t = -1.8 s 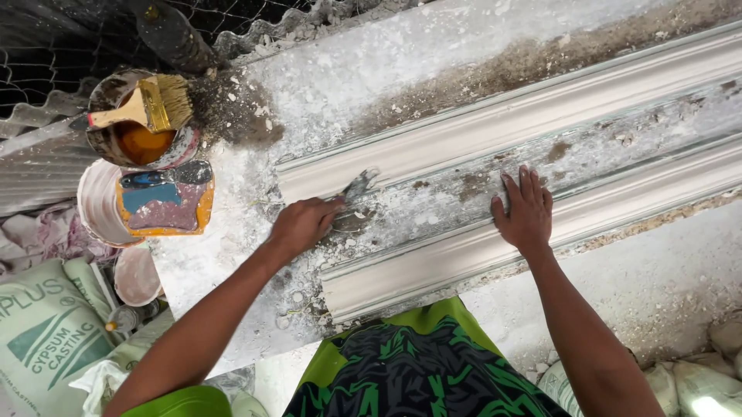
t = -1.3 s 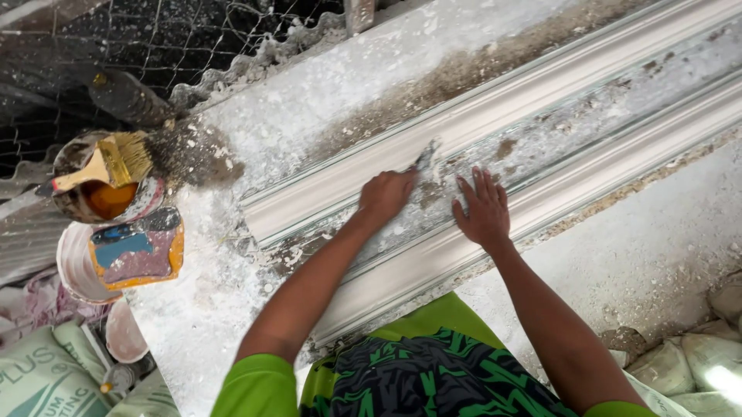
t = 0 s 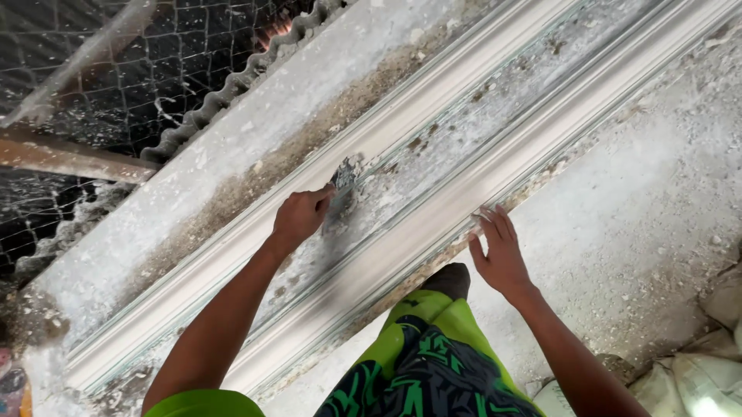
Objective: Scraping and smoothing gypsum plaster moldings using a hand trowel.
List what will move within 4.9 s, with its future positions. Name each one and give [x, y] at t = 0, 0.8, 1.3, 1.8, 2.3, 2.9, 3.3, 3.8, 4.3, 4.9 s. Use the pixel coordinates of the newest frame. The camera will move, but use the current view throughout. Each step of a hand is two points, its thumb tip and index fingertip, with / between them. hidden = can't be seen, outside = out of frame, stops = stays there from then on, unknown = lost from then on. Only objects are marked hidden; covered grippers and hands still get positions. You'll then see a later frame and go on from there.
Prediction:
metal putty knife with purple handle: [335, 186] [546, 69] outside outside outside outside outside outside outside outside
left hand: [330, 196]/[336, 187] [544, 85]/[543, 85] outside outside outside outside outside outside outside outside
right hand: [472, 236]/[476, 215] [604, 140]/[602, 125] outside/[734, 17] outside outside outside outside outside outside outside

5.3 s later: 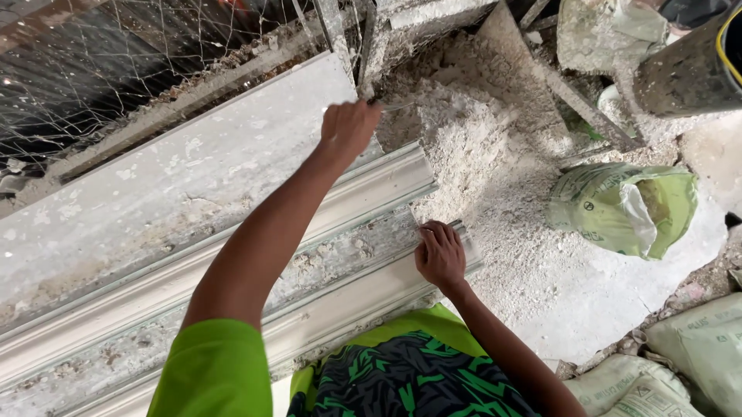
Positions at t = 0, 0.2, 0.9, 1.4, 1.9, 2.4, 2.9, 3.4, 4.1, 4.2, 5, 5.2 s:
metal putty knife with purple handle: [373, 102] [420, 186] [389, 206] [351, 241] outside outside outside outside outside outside outside outside
left hand: [370, 122]/[366, 115] [409, 199]/[407, 195] [379, 218]/[379, 222] [339, 270]/[339, 253] outside outside outside outside outside outside outside outside
right hand: [424, 241]/[421, 230] [422, 245]/[421, 236] [431, 249]/[424, 251] [417, 256]/[407, 260] [315, 334]/[312, 327] outside outside outside outside outside outside outside

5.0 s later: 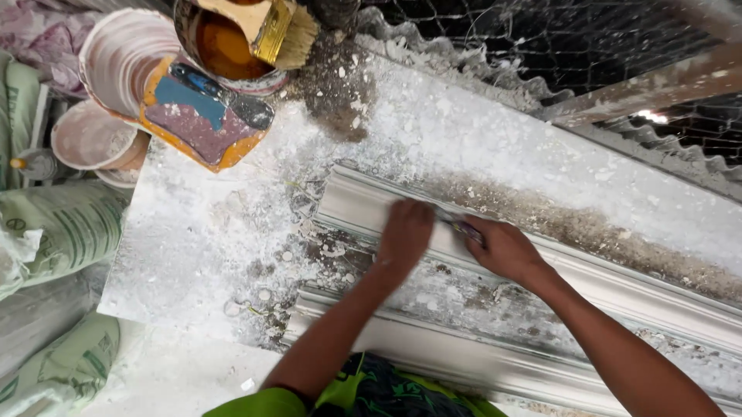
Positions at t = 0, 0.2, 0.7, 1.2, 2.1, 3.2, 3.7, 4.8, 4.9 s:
metal putty knife with purple handle: [451, 221] [371, 189] [394, 195] [384, 191] [429, 194] [431, 190] [351, 166] [389, 179] [386, 181]
left hand: [424, 223]/[422, 215] [340, 196]/[347, 184] [366, 202]/[367, 190] [358, 193]/[360, 181] [350, 191]/[334, 166] [351, 189]/[328, 165] [347, 189]/[326, 165] [380, 190]/[370, 176] [376, 191]/[375, 179]
right hand: [467, 242]/[460, 219] [381, 206]/[380, 189] [406, 214]/[399, 200] [395, 205]/[390, 191] [435, 206]/[436, 188] [439, 205]/[440, 187] [362, 176]/[365, 157] [545, 301]/[593, 304] [544, 305]/[597, 302]

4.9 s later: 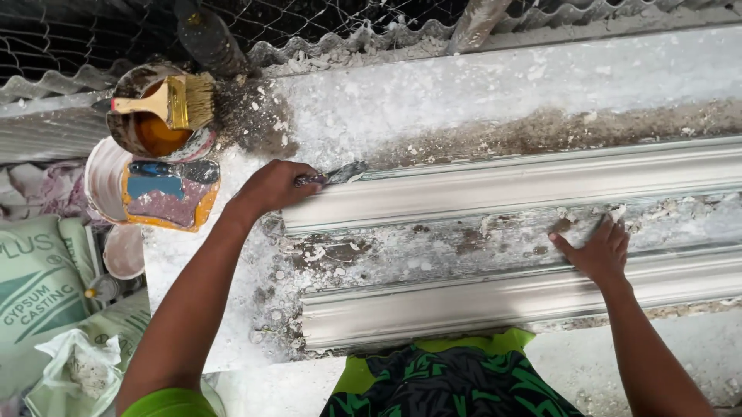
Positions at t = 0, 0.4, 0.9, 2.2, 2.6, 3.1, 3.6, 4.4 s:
metal putty knife with purple handle: [326, 178] [370, 165] [335, 165] [408, 172] [485, 158] [401, 167] [642, 158] [612, 176]
left hand: [318, 191]/[317, 181] [370, 171]/[360, 174] [331, 172]/[327, 166] [403, 181]/[409, 177] [477, 162]/[469, 163] [395, 172]/[391, 165] [630, 162]/[616, 161] [613, 187]/[619, 177]
right hand: [554, 238]/[614, 214] [551, 238]/[607, 209] [555, 239]/[606, 216] [561, 244]/[612, 218] [557, 243]/[613, 217] [551, 241]/[603, 217] [547, 241]/[606, 217] [677, 247]/[732, 222]

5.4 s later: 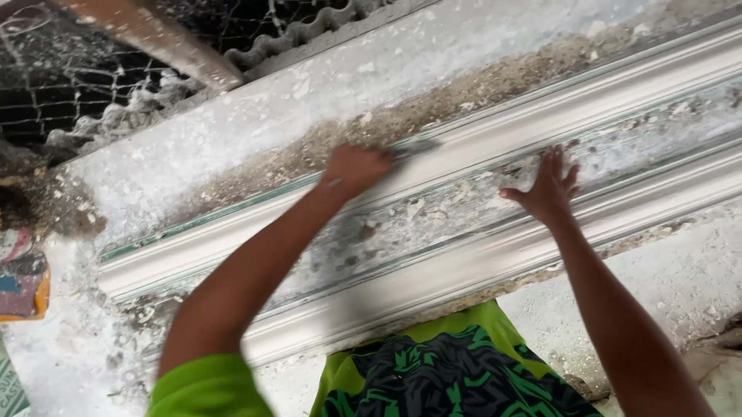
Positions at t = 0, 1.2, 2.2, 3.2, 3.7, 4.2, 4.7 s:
metal putty knife with purple handle: [398, 153] [499, 117] [480, 127] [406, 155] [668, 47] [508, 122] [631, 82]
left hand: [379, 162]/[391, 151] [481, 131]/[478, 131] [476, 141]/[473, 133] [380, 168]/[399, 149] [643, 55]/[633, 57] [518, 128]/[488, 123] [624, 92]/[609, 99]
right hand: [499, 191]/[554, 144] [565, 179]/[619, 132] [573, 178]/[623, 131] [575, 172]/[630, 127] [569, 165]/[621, 121] [720, 112]/outside [707, 124]/outside

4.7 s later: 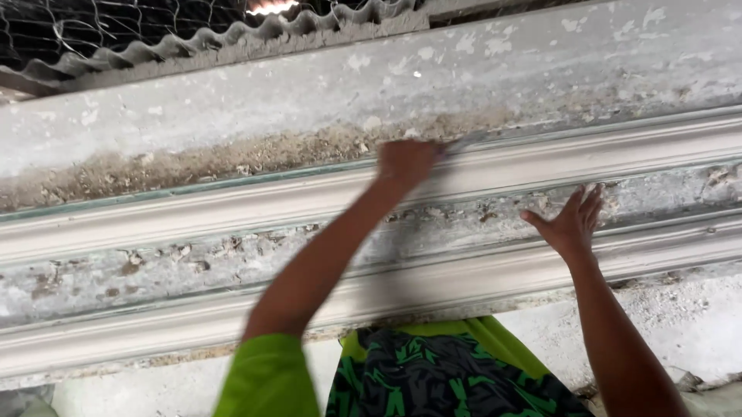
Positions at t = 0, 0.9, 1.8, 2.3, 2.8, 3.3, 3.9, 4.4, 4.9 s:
metal putty knife with purple handle: [448, 148] [484, 148] [653, 120] [483, 163] [530, 158] [733, 135] [571, 157] [641, 152] [607, 165]
left hand: [435, 158]/[427, 160] [470, 156]/[467, 152] [630, 134]/[627, 133] [485, 169]/[467, 157] [528, 166]/[521, 154] [710, 149]/[707, 137] [556, 172]/[564, 156] [619, 160]/[627, 150] [584, 175]/[598, 159]
right hand: [523, 213]/[586, 185] [522, 219]/[585, 194] [622, 214]/[644, 185] [696, 190]/[718, 176] [694, 189]/[739, 171] [686, 190]/outside [687, 186]/outside [687, 190]/outside [691, 191]/outside

